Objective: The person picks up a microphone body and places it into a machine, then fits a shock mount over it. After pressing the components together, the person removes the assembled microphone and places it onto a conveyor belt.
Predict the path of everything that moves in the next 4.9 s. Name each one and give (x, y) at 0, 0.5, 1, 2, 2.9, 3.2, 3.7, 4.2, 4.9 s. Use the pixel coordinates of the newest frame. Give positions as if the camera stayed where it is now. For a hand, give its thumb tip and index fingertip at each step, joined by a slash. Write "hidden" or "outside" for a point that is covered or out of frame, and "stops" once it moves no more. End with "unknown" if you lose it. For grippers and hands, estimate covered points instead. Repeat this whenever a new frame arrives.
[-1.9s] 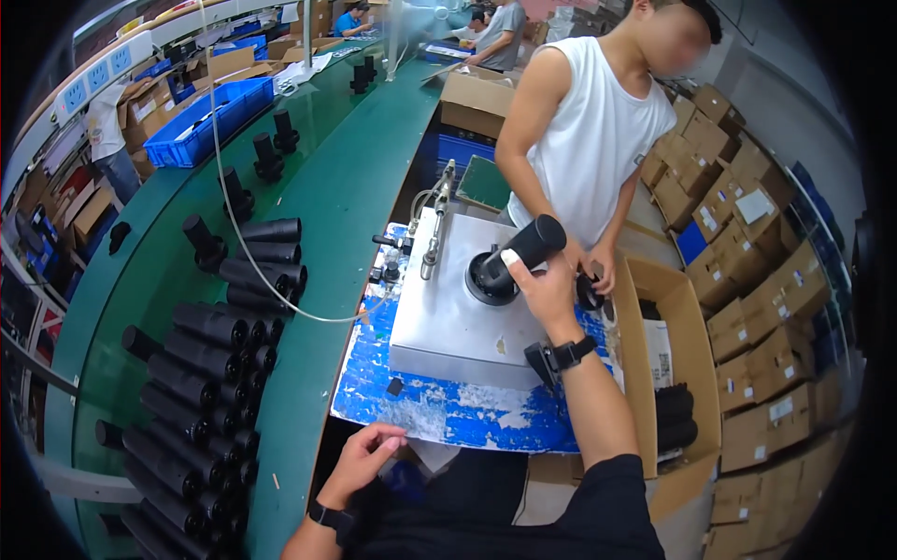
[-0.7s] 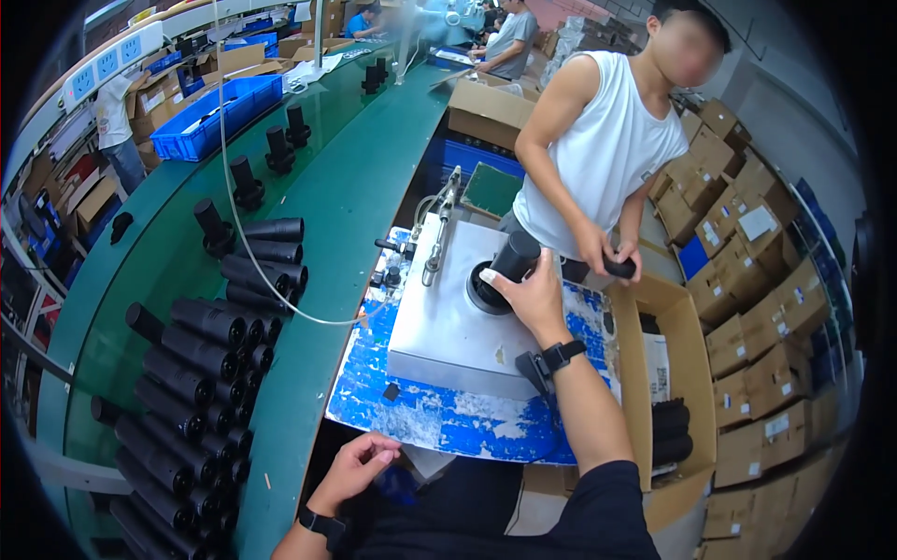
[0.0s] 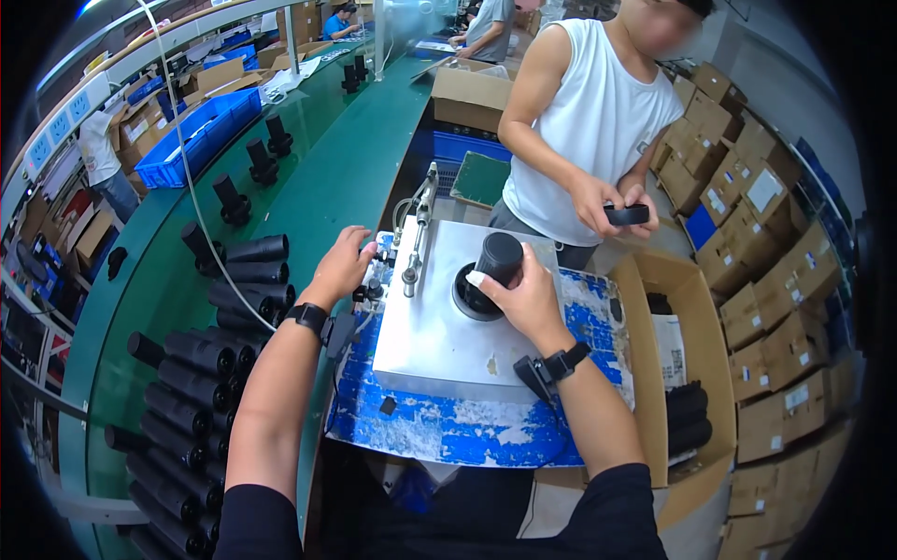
black cylindrical microphone body: (493, 269) (492, 273) (377, 160) hidden (170, 272) stops
black cylindrical microphone body: (147, 350) (147, 350) (146, 346) (202, 309) (449, 487) (445, 488) (437, 487) stops
left hand: (373, 243)/(372, 236) (369, 250)/(361, 243) (144, 323)/(137, 301) (118, 315)/(118, 269) (161, 367)/(165, 379) (166, 365)/(169, 385) (158, 372)/(158, 389) (135, 417)/(129, 391) (344, 465)/(346, 460)
right hand: (480, 280)/(502, 256) (479, 281)/(500, 259) (403, 111)/(465, 33) (197, 366)/(206, 306) (447, 497)/(443, 477) (440, 501)/(437, 485) (428, 504)/(422, 490) stops

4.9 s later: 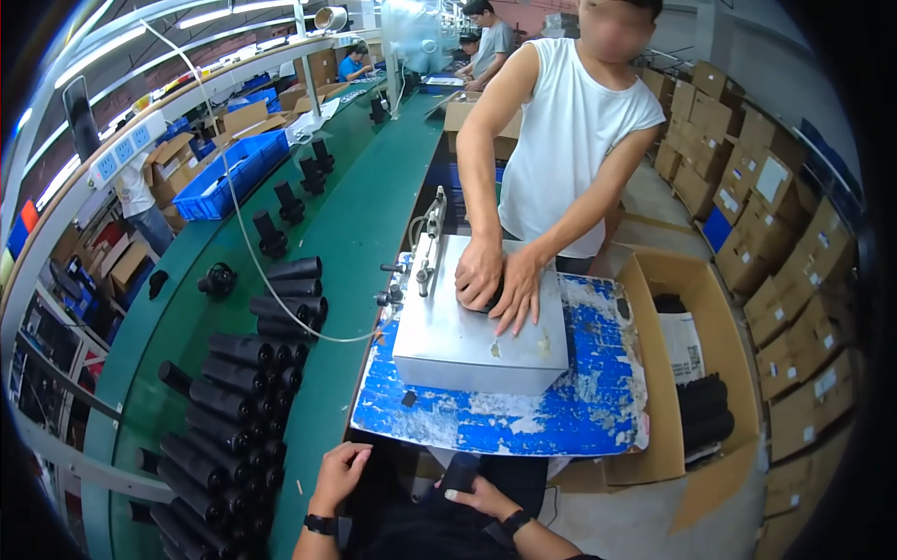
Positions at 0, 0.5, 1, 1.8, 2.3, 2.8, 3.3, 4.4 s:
black cylindrical microphone body: (457, 479) (456, 482) (459, 482) (517, 253) (513, 256) (501, 266) (496, 271) (283, 198)
left hand: (365, 451)/(367, 447) (341, 438)/(346, 435) unknown
right hand: (448, 495)/(442, 482) (446, 496)/(441, 481) (450, 494)/(444, 480) (507, 251)/(523, 241) (496, 253)/(525, 236) (482, 278)/(509, 250) (484, 275)/(501, 251) (277, 192)/(301, 117)

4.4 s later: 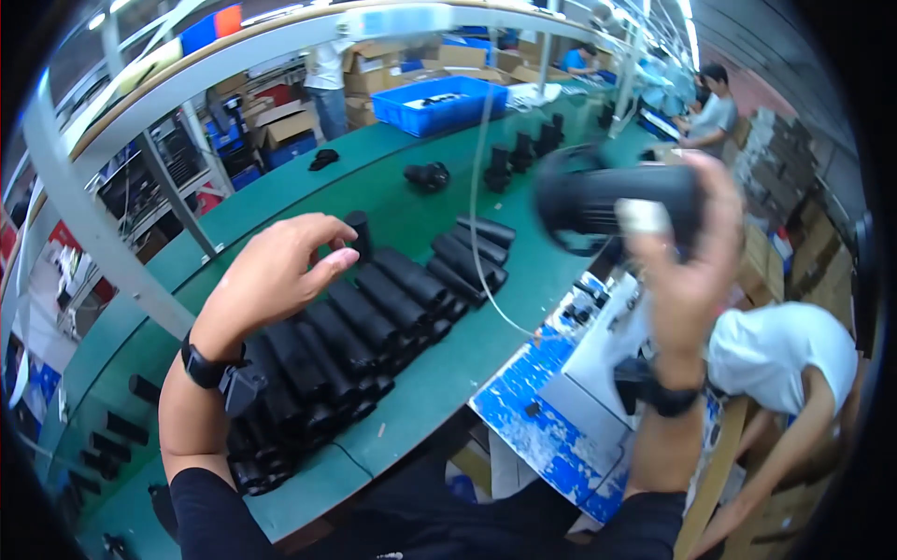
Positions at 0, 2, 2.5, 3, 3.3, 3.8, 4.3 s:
black cylindrical microphone body: (624, 200) (440, 197) stops
black cylindrical microphone body: (359, 235) (695, 499) (515, 505) (496, 496) (487, 495) (548, 391) (455, 242)
left hand: (358, 265)/(357, 243) outside/(303, 551) outside outside outside (345, 539)/(351, 538) (339, 498)/(344, 495)
right hand: (650, 204)/(691, 151) (707, 503)/(725, 393) (526, 481)/(508, 468) (507, 467)/(489, 460) (501, 465)/(482, 459) (552, 385)/(525, 369) (460, 259)/(472, 232)

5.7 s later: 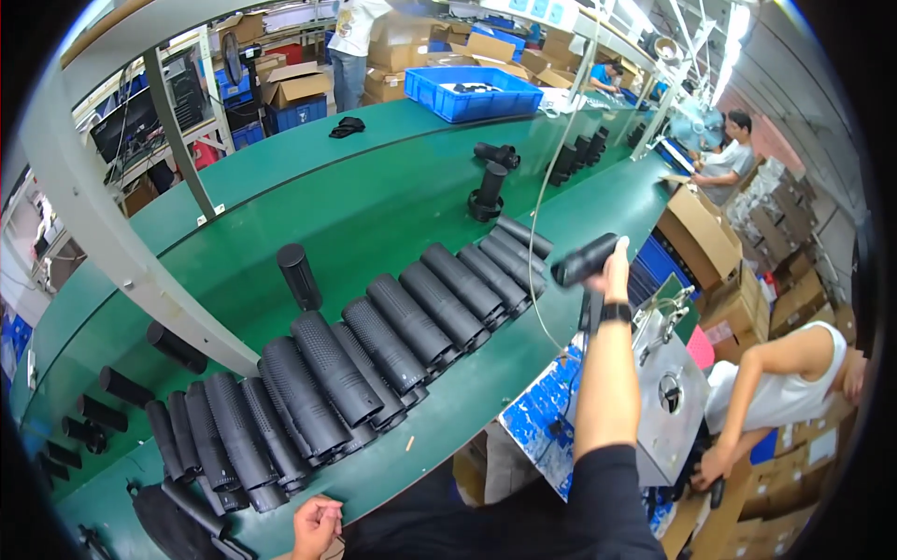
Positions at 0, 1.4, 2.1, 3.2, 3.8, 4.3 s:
black cylindrical microphone body: (586, 260) (523, 247) stops
black cylindrical microphone body: (299, 277) (299, 277) (319, 266) (509, 211) (556, 238) (578, 219)
right hand: (609, 230)/(584, 236) (520, 245)/(538, 227) (320, 284)/(307, 238) (492, 207)/(503, 200) (481, 507)/(480, 500) (579, 248)/(585, 243)

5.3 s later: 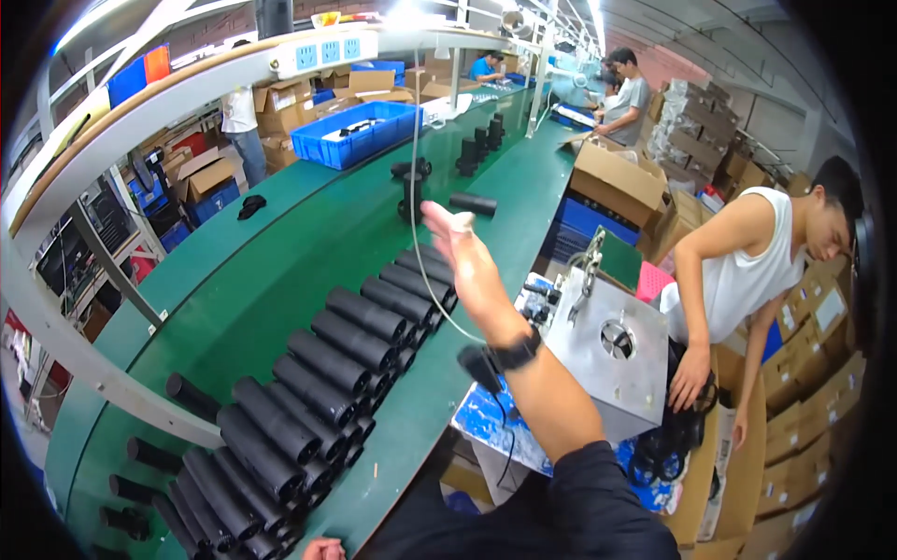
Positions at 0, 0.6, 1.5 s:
left hand: (336, 542)/(337, 538) (346, 546)/(351, 543) (368, 540)/(374, 537)
right hand: (467, 232)/(442, 215) outside (508, 521)/(508, 497)

